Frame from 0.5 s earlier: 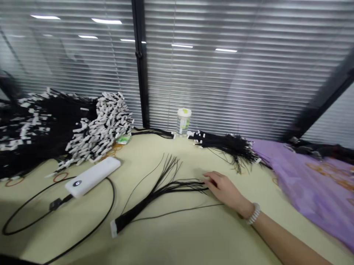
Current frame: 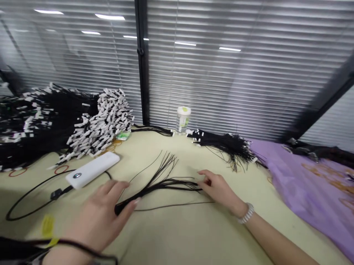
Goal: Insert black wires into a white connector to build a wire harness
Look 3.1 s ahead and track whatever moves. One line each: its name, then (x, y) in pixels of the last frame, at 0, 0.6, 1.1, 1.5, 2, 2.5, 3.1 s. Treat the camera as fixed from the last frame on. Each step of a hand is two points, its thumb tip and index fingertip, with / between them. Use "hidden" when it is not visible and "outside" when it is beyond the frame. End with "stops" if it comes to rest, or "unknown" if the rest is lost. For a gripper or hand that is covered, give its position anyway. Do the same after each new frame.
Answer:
black wire harness with white connectors: (152, 188) (164, 187) (190, 179) (205, 173) (211, 176) (222, 181) (219, 188)
right hand: (198, 181)/(199, 177) (216, 166)/(214, 161) (256, 162)/(259, 150) (254, 165)/(258, 154) (255, 148)/(259, 148) (246, 147)/(247, 142) (269, 163)/(235, 148)

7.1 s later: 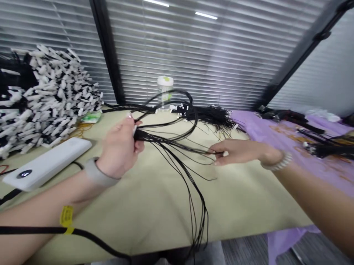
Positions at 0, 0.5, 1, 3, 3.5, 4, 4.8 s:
black wire harness with white connectors: (171, 144) (163, 137) (162, 124) (195, 177) (198, 177) (196, 177) (193, 186)
left hand: (132, 115)/(137, 124) (127, 114)/(131, 120) (121, 108)/(124, 114) (160, 145)/(162, 158) (163, 146)/(164, 160) (161, 148)/(163, 163) (166, 152)/(166, 172)
right hand: (213, 165)/(208, 159) (196, 127)/(194, 123) (202, 122)/(200, 120) unknown

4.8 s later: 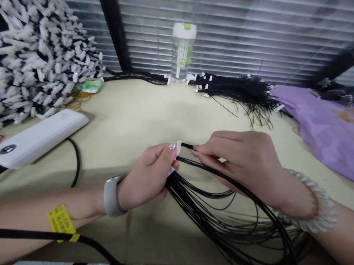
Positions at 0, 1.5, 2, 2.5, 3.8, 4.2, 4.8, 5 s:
black wire harness with white connectors: (218, 202) (227, 204) (227, 207) (224, 206) (224, 206) (225, 194) (227, 200) (223, 208)
left hand: (178, 142)/(175, 168) (173, 135)/(174, 156) (181, 138)/(176, 159) (178, 137)/(175, 157) (179, 139)/(175, 159) (180, 137)/(177, 159) (179, 143)/(178, 163) (184, 149)/(180, 168)

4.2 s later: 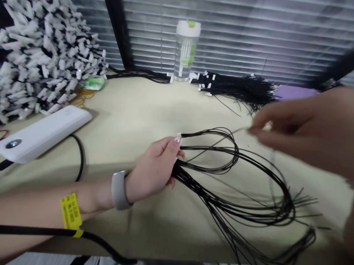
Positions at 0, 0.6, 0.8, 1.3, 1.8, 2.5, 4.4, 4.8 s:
black wire harness with white connectors: (227, 191) (230, 197) (226, 204) (225, 208) (224, 207) (226, 209) (231, 203) (228, 213)
left hand: (183, 135)/(179, 156) (182, 141)/(180, 160) (186, 146)/(182, 165) (191, 155)/(184, 173) (190, 155)/(184, 173) (193, 159)/(187, 176) (188, 145)/(182, 164) (191, 152)/(184, 174)

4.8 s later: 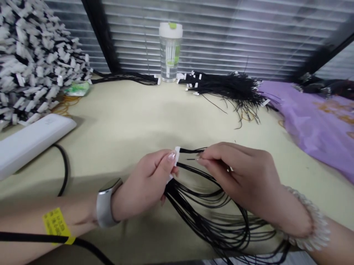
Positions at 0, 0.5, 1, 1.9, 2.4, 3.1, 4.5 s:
black wire harness with white connectors: (213, 210) (211, 211) (209, 212) (209, 214) (208, 218) (208, 218) (215, 200)
left hand: (176, 153)/(172, 175) (177, 154)/(172, 178) (179, 154)/(172, 179) (182, 161)/(174, 183) (183, 162)/(174, 183) (183, 158)/(173, 180) (169, 140)/(169, 162)
right hand: (205, 159)/(204, 162) (206, 161)/(204, 163) (207, 167)/(201, 168) (201, 170)/(199, 167) (199, 170)/(201, 171) (202, 171)/(200, 171) (203, 191)/(218, 204)

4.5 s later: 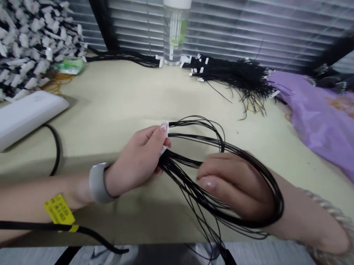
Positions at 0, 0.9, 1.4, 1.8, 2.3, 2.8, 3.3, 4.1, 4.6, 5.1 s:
black wire harness with white connectors: (213, 188) (216, 186) (211, 187) (209, 191) (213, 200) (213, 204) (212, 171) (215, 181) (213, 178) (215, 180)
left hand: (168, 123)/(167, 148) (177, 128)/(170, 153) (177, 134)/(169, 158) (178, 140)/(172, 162) (182, 148)/(173, 168) (186, 157)/(175, 175) (163, 119)/(165, 139) (173, 128)/(170, 149) (173, 126)/(170, 148) (174, 131)/(168, 154)

